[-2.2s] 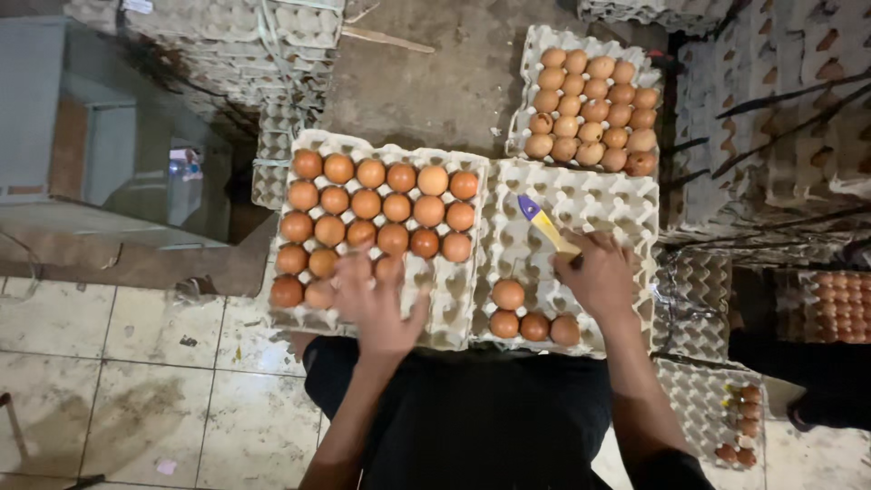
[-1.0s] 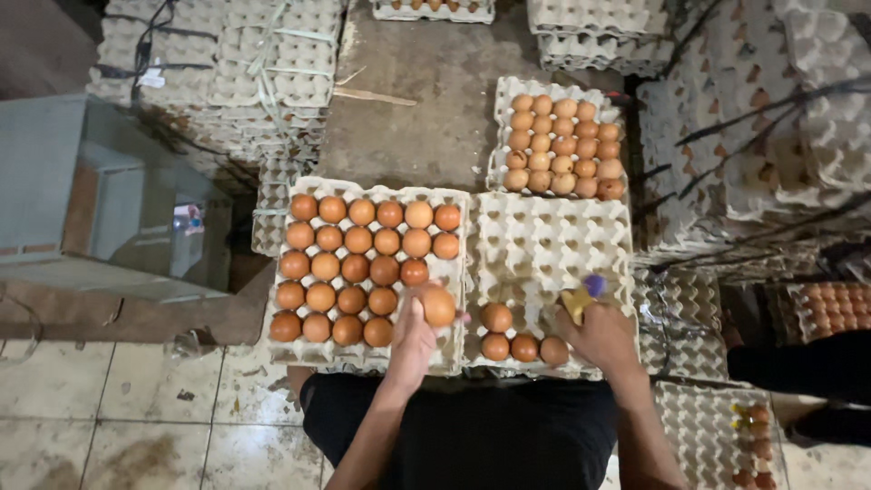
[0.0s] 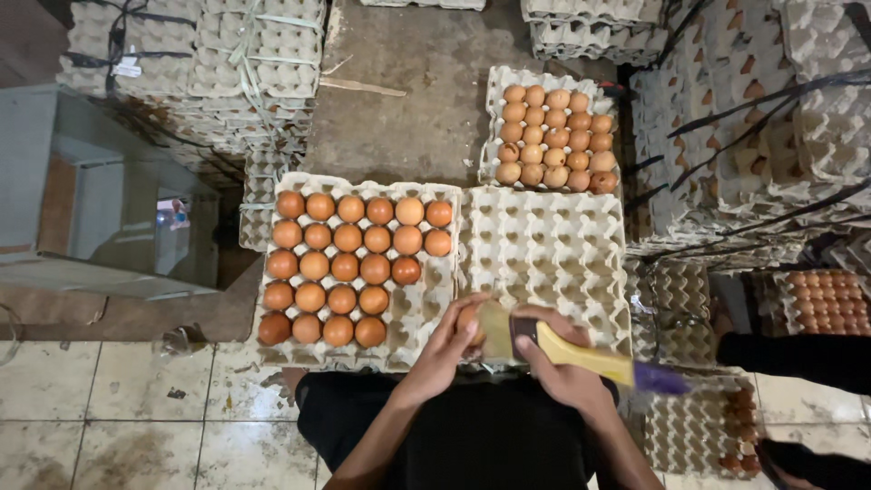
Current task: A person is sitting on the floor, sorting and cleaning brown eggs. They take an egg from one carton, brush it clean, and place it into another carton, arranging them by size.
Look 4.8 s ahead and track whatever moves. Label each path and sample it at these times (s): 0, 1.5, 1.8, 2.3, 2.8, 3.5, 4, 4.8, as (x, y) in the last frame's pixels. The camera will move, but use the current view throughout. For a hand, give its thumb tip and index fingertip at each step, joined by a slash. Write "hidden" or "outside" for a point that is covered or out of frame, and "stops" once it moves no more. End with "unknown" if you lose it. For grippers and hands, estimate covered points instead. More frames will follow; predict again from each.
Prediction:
paintbrush with yellow and purple handle: (578, 355) (564, 327) (571, 329) (576, 338) (591, 355) (580, 353) (583, 343) (655, 348)
light brown egg: (470, 323) (459, 315) (464, 319) (472, 325) (456, 335) (467, 324) (472, 328) (507, 319)
left hand: (475, 329)/(491, 307) (470, 333)/(464, 301) (476, 332)/(471, 303) (482, 342)/(476, 309) (470, 348)/(471, 328) (470, 334)/(480, 315) (476, 347)/(478, 313) (517, 342)/(515, 310)
right hand: (521, 348)/(517, 322) (516, 322)/(510, 301) (522, 321)/(519, 302) (525, 329)/(523, 309) (532, 355)/(527, 326) (528, 361)/(513, 339) (534, 356)/(516, 339) (599, 328)/(596, 312)

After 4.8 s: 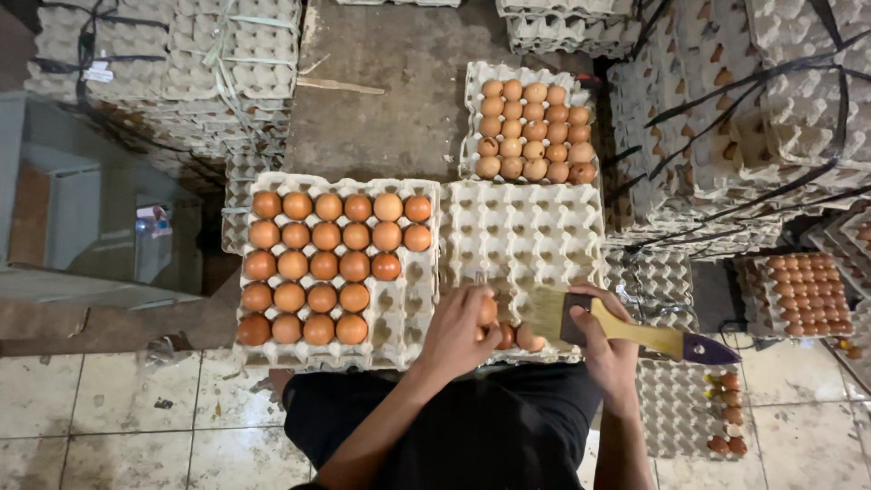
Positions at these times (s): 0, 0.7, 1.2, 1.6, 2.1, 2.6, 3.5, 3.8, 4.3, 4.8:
paintbrush with yellow and purple handle: (629, 332) (649, 336) (620, 328) (596, 321) (570, 334) (554, 341) (546, 348) (543, 350) (548, 338) (544, 339)
light brown egg: (486, 310) (508, 309) (497, 307) (478, 308) stops
dark brown egg: (386, 267) (386, 267) (386, 267) (386, 267) (382, 280) (439, 328) (433, 320) (439, 319) (438, 322) (436, 330)
left hand: (497, 333)/(494, 301) (521, 334)/(509, 298) (528, 328)/(502, 290) (397, 289)/(371, 261) (382, 300)/(372, 273) (419, 320)/(454, 317) (410, 312)/(451, 304) (437, 321)/(443, 309) (452, 349)/(449, 299) (456, 348)/(441, 308)
right hand: (574, 314)/(571, 299) (599, 316)/(593, 303) (577, 313)/(573, 299) (552, 310)/(548, 295) (523, 325)/(520, 306) (495, 326)/(490, 299) (487, 340)/(478, 316) (489, 342)/(482, 323) (496, 320)/(490, 303) (495, 332)/(488, 310)

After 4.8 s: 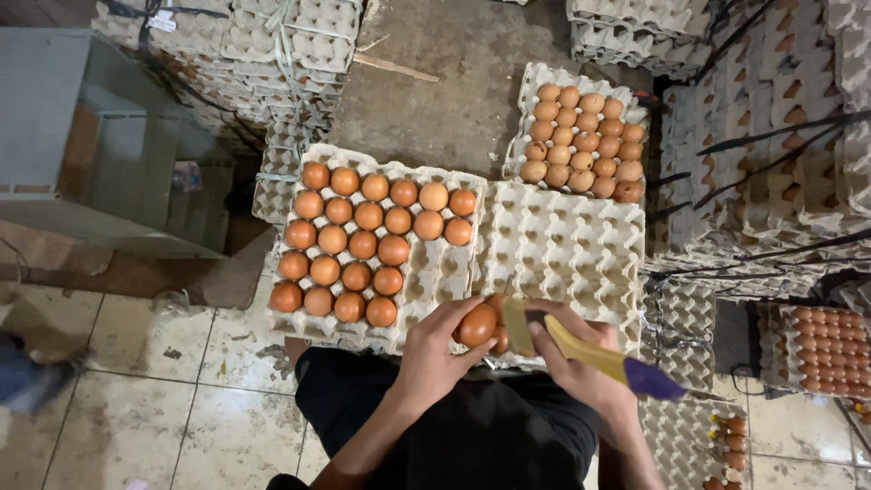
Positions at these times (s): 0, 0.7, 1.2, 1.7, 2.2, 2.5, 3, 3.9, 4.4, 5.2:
paintbrush with yellow and purple handle: (588, 353) (591, 357) (609, 357) (598, 364) (596, 365) (604, 346) (607, 337) (590, 357) (599, 364) (608, 353)
left hand: (493, 347)/(485, 304) (484, 347)/(481, 311) (496, 359)/(491, 315) (488, 359)/(488, 304) (479, 348)/(488, 316) (491, 354)/(487, 319) (496, 373)/(495, 315) (477, 355)/(479, 314) (481, 352)/(475, 313) (490, 356)/(471, 305)
right hand: (537, 337)/(532, 314) (529, 357)/(515, 340) (546, 338)/(537, 315) (533, 367)/(514, 349) (527, 371)/(511, 355) (542, 346)/(523, 328) (543, 337)/(528, 320) (525, 355)/(510, 340) (533, 354)/(519, 334) (543, 336)/(533, 314)

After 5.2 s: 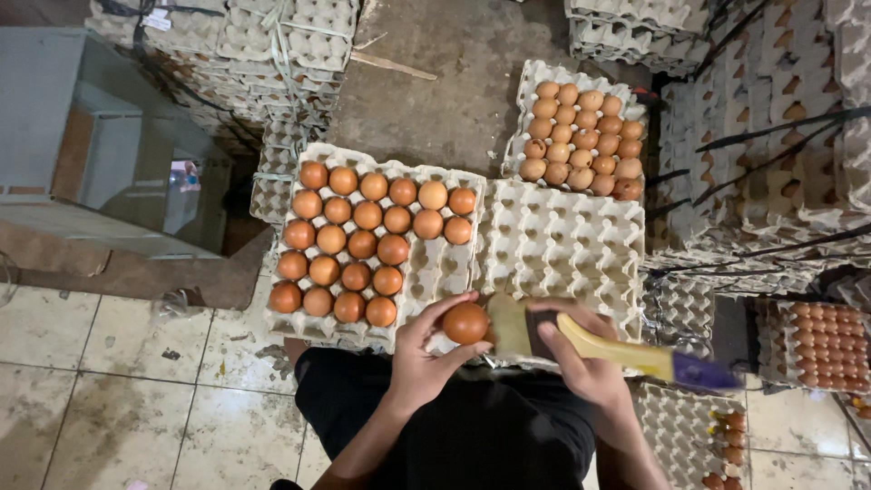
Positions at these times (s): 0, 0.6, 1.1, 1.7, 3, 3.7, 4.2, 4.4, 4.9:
paintbrush with yellow and purple handle: (610, 351) (597, 351) (568, 360) (581, 361) (604, 385) (610, 383) (606, 378) (609, 385) (600, 372)
dark brown egg: (465, 323) (473, 324) (539, 340) (588, 344) hidden hidden hidden hidden hidden
brown egg: (381, 310) (381, 310) (381, 310) (381, 310) (478, 352) (473, 340) (480, 343) stops
left hand: (491, 355)/(472, 303) (493, 353)/(475, 306) (516, 363)/(505, 318) (399, 324)/(381, 306) (467, 346)/(491, 333) (473, 347)/(490, 319) (496, 370)/(483, 327) (489, 367)/(486, 327) (493, 368)/(479, 334)
right hand: (545, 334)/(534, 312) (551, 331)/(538, 316) (543, 362)/(554, 339) (581, 372)/(594, 345) (546, 373)/(526, 345) (550, 360)/(535, 333) (551, 355)/(540, 328) (548, 362)/(530, 341) (542, 357)/(523, 335)

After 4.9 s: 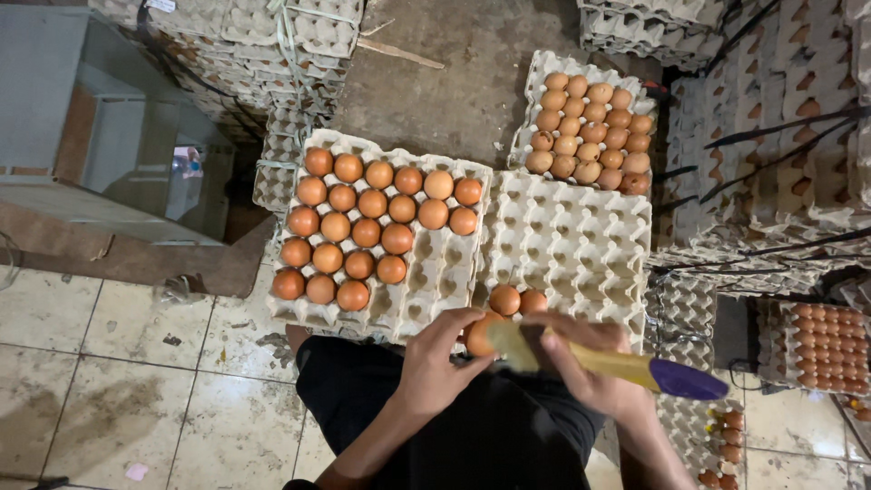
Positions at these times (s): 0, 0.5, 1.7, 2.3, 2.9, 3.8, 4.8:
paintbrush with yellow and purple handle: (606, 363) (609, 355) (624, 374) (611, 408) (597, 428) (616, 391) (609, 383)
left hand: (496, 358)/(484, 323) (490, 353)/(492, 321) (488, 371)/(482, 325) (466, 352)/(491, 322) (458, 337)/(488, 320) (506, 379)/(491, 325) (492, 358)/(476, 321)
right hand: (547, 347)/(528, 325) (552, 340)/(534, 321) (563, 375)/(535, 356) (550, 383)/(533, 357) (530, 420)/(502, 388) (554, 365)/(543, 352) (540, 364)/(522, 338)

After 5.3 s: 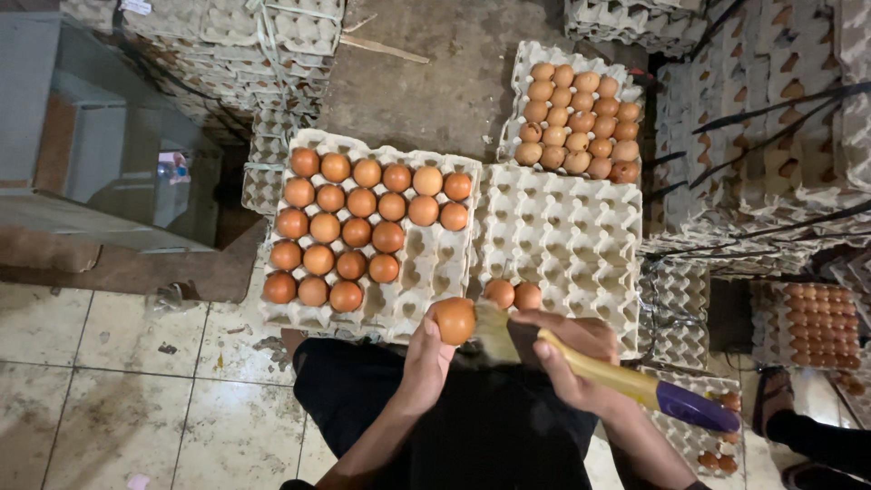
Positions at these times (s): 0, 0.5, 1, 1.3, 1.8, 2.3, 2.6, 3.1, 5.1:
paintbrush with yellow and purple handle: (602, 373) (556, 361) (552, 344) (586, 341) (633, 345) (611, 342) (618, 344) (690, 316) (572, 355)
brown egg: (453, 321) (458, 311) (514, 330) (544, 321) hidden hidden hidden (622, 332) hidden
brown egg: (382, 268) (382, 268) (382, 268) (382, 268) (382, 268) (384, 269) (381, 268) (351, 279) (460, 320)
left hand: (428, 329)/(462, 308) (445, 333)/(453, 301) (512, 357)/(501, 321) (498, 345)/(487, 307) (387, 293)/(359, 269) (398, 281)/(372, 264) (393, 282)/(370, 267) (354, 300)/(330, 279) (470, 342)/(463, 305)
right hand: (539, 350)/(518, 323) (511, 357)/(488, 351) (502, 362)/(515, 321) (543, 344)/(557, 322) (614, 358)/(635, 338) (601, 362)/(613, 333) (606, 375)/(618, 328) (684, 294)/(646, 267) (534, 341)/(508, 325)

